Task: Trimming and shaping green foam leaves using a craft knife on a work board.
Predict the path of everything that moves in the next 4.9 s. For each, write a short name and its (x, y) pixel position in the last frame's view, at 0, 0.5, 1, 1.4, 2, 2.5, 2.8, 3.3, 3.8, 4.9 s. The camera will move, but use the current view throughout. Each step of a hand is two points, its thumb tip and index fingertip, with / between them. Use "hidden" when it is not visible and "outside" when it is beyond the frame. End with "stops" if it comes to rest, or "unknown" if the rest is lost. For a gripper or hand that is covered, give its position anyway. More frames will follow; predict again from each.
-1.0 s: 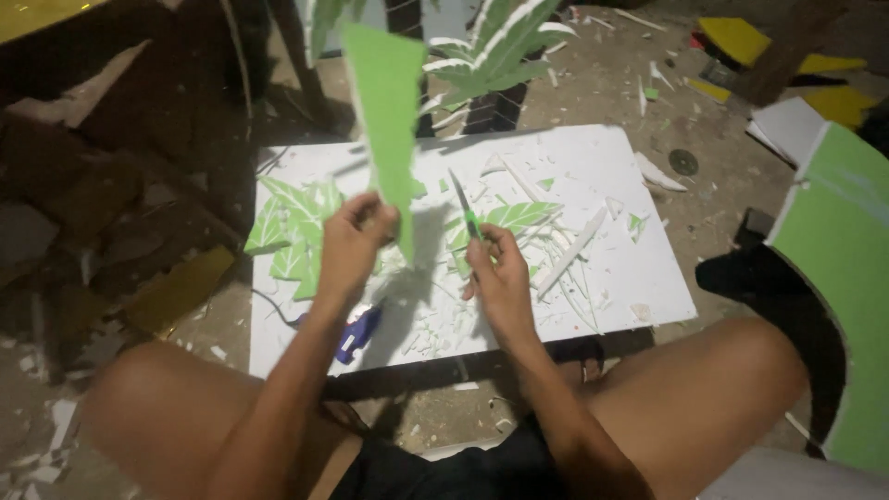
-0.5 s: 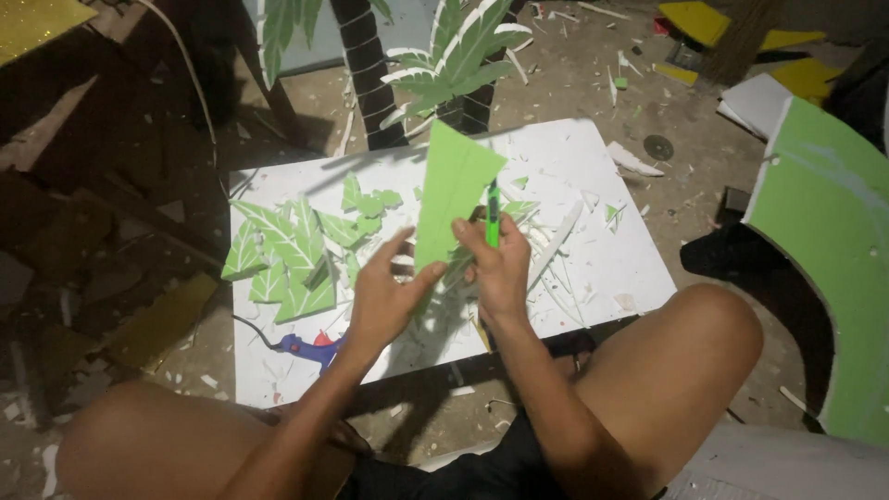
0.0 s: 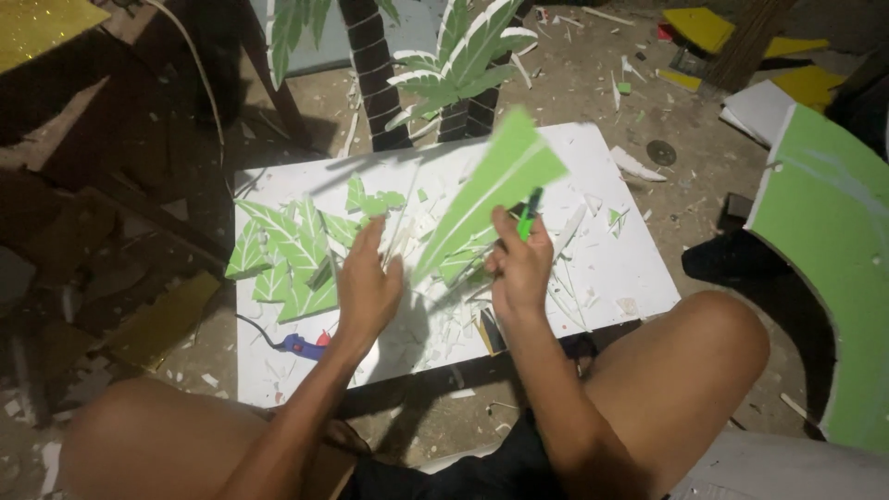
long green foam leaf: (489, 192) (475, 206) (396, 221) (417, 234) (410, 233) (407, 239) (412, 244) (416, 237) (408, 247) (397, 230)
green-handled craft knife: (528, 218) (496, 254) (504, 210) (399, 220) (391, 241) (412, 228) (404, 227) (398, 241) (459, 211) (416, 231)
left hand: (393, 261)/(382, 219) (426, 256)/(422, 240) (334, 203)/(341, 203) (381, 225)/(381, 214) (367, 219)/(370, 212) (371, 220)/(378, 215) (377, 226)/(383, 220) (365, 223)/(372, 218) (354, 215)/(362, 211) (387, 229)/(379, 225)
right hand: (495, 206)/(505, 208) (500, 222)/(494, 226) (500, 212)/(478, 217) (410, 253)/(402, 217) (407, 273)/(391, 238) (425, 252)/(419, 223) (418, 252)/(410, 223) (415, 264)/(403, 236) (471, 232)/(474, 210) (425, 254)/(420, 231)

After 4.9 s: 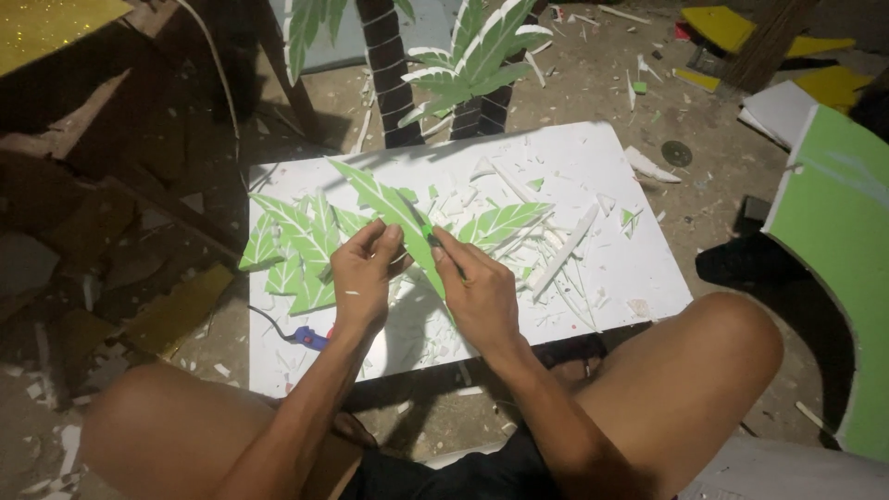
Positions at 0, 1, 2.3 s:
long green foam leaf: (408, 228) (402, 224) (387, 226)
left hand: (398, 226)/(390, 222) (393, 224)/(388, 223) (367, 219)/(368, 218)

